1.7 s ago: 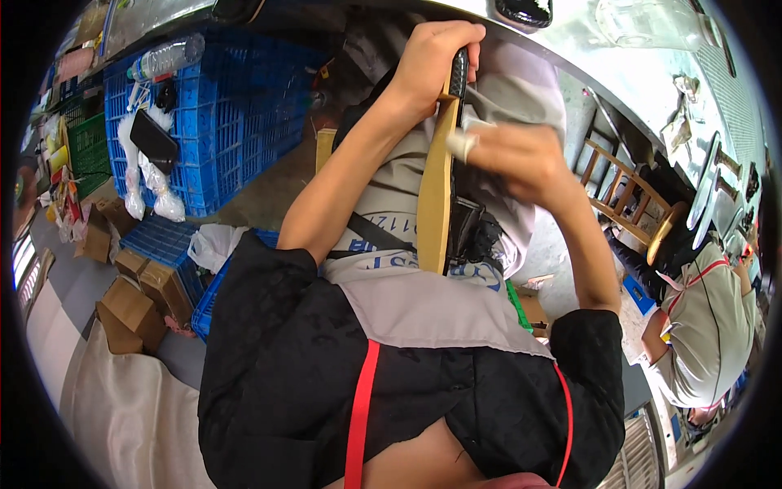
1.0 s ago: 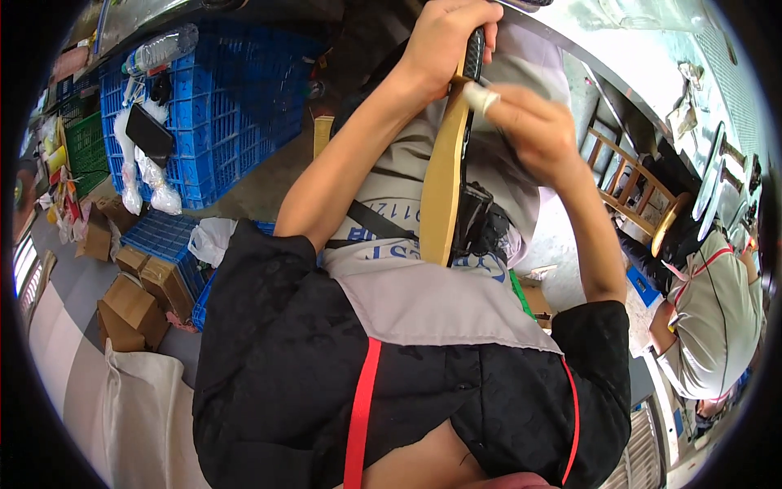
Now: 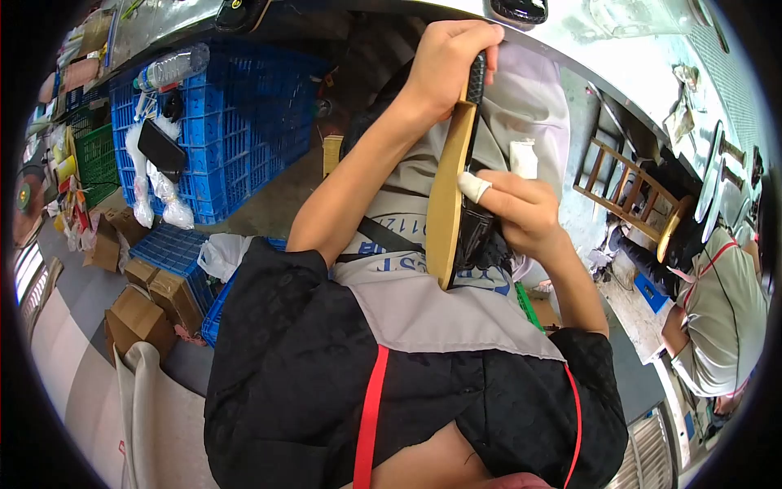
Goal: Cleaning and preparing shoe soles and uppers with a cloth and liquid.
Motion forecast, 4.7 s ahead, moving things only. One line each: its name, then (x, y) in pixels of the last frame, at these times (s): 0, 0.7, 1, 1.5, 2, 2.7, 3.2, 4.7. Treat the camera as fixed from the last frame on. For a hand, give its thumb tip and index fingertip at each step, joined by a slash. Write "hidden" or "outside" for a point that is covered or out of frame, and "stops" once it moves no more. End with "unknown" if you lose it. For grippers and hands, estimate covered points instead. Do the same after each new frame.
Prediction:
black flower sandal with tan sole: (457, 177) (455, 176) (452, 172) (447, 176) (490, 168) (479, 167) (474, 168) (458, 170)
white wiping cloth: (474, 186) (474, 107) (462, 159) (467, 199) (580, 109) (579, 67) hidden (671, 78)
left hand: (504, 33)/(495, 65) (491, 26)/(487, 60) (489, 26)/(484, 60) (481, 24)/(479, 58) (586, 65)/(587, 78) (565, 65)/(565, 63) (552, 57)/(560, 57) (499, 29)/(499, 63)
right hand: (495, 188)/(469, 175) (501, 128)/(472, 109) (487, 161)/(460, 148) (486, 211)/(462, 201) (593, 111)/(570, 79) (604, 64)/(576, 59) unknown

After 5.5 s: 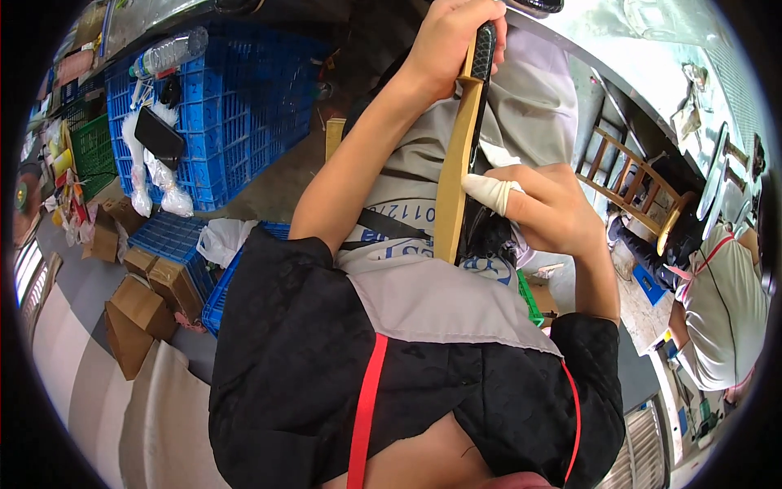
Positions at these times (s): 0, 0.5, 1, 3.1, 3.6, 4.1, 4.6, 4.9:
black flower sandal with tan sole: (462, 156) (471, 162) (467, 154) hidden hidden hidden outside (506, 159)
white wiping cloth: (489, 191) (508, 138) (501, 175) (663, 137) (716, 65) (712, 73) (676, 99) (570, 62)
clear plastic bottle of cleaning liquid: (660, 17) (660, 17) (660, 17) (654, 126) (699, 52) (684, 40) stops
left hand: (494, 3)/(500, 39) (511, 8)/(513, 45) (511, 10)/(511, 46) (628, 154)/(609, 91) unknown
right hand: (511, 198)/(475, 178) (523, 156)/(488, 135) (511, 189)/(489, 174) (664, 129)/(661, 126) (695, 44)/(709, 41) (690, 57)/(702, 49) (669, 115)/(674, 76) (596, 117)/(575, 59)

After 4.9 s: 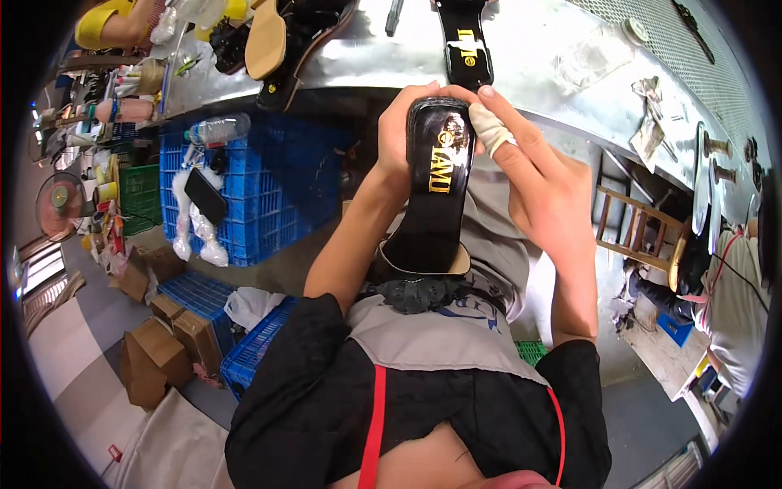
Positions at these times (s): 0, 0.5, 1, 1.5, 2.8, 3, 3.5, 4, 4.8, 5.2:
black flower sandal with tan sole: (433, 205) (448, 231) (450, 225) (440, 214) (430, 152) outside outside stops
white wiping cloth: (490, 127) (472, 149) (492, 151) (508, 124) (546, 227) (578, 222) (656, 67) (645, 74) (645, 50) (571, 128)
clear plastic bottle of cleaning liquid: (598, 55) (598, 55) (598, 55) (598, 55) (598, 55) (598, 55) (598, 55) (597, 75) (598, 62) (603, 58)
left hand: (424, 79)/(478, 102) (455, 112)/(492, 125) (455, 103)/(494, 125) (432, 93)/(482, 126) (436, 23)/(481, 50) outside (487, 40)/(493, 50) (427, 120)/(441, 125) (433, 109)/(443, 105) (479, 121)/(499, 107)
right hand: (526, 164)/(489, 124) (512, 174)/(507, 162) (516, 172)/(528, 167) (529, 149)/(513, 138) (549, 237)/(537, 224) (584, 233)/(574, 216) (627, 67)/(650, 58) (626, 66)/(642, 62) (627, 47)/(640, 40) (588, 129)/(572, 111)

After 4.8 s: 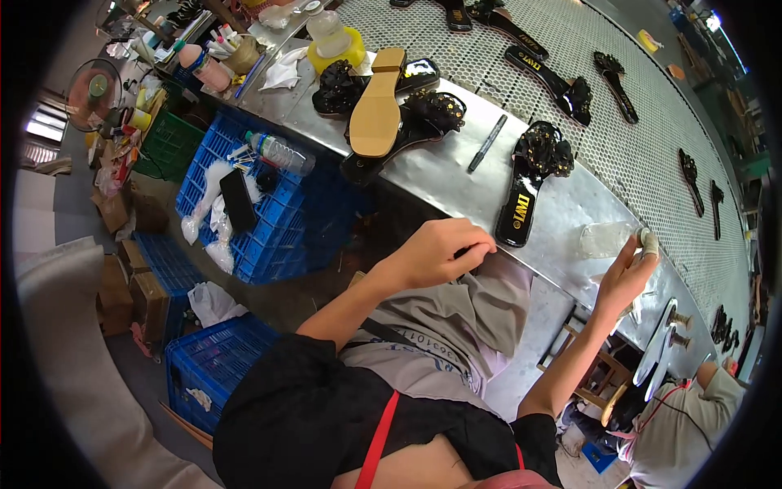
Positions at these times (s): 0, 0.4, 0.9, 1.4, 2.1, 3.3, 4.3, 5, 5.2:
black flower sandal with tan sole: (530, 181) (530, 181) (530, 181) (530, 181) (505, 180) (450, 310) (443, 308) (439, 300) (440, 300)
white wiping cloth: (648, 242) (566, 293) (517, 293) (509, 269) (537, 270) (468, 315) (463, 287) (531, 285) (540, 263)
left hand: (480, 248)/(487, 246) (509, 272)/(526, 266) (501, 286)/(506, 278) (497, 278)/(497, 274) (561, 157)/(546, 113) (475, 264)/(501, 232) (469, 248)/(490, 229) (457, 228)/(479, 228) (452, 222)/(477, 229)
right hand: (635, 237)/(648, 232) (578, 299)/(573, 281) (540, 303)/(522, 293) (507, 271)/(503, 257) (533, 270)/(535, 257) (466, 326)/(470, 298) (471, 322)/(464, 280) (523, 293)/(527, 269) (531, 277)/(534, 261)

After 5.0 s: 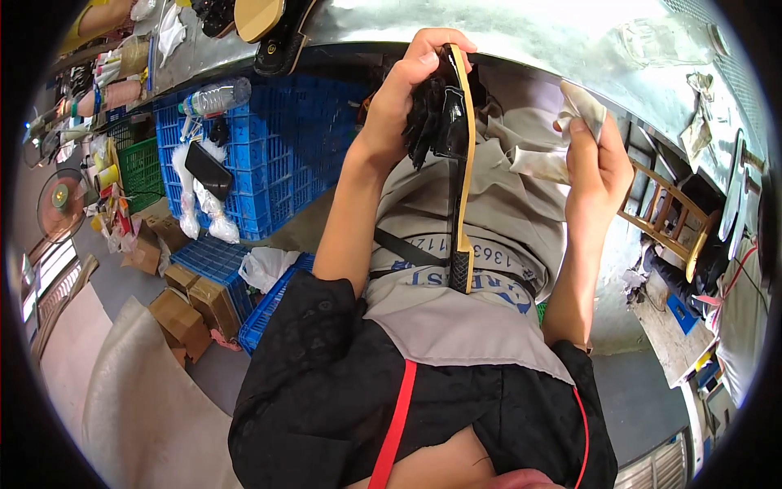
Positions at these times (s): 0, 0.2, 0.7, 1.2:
black flower sandal with tan sole: (457, 169) (458, 167) (477, 173) (501, 184)
white wiping cloth: (583, 112) (583, 78) (553, 134) (612, 77)
left hand: (433, 57)/(470, 49) (422, 51)/(468, 50) (454, 36)/(482, 67) (492, 35)/(494, 84)
right hand: (575, 126)/(568, 90) (577, 100)/(573, 76) (554, 150)/(545, 124) (606, 105)/(605, 77)

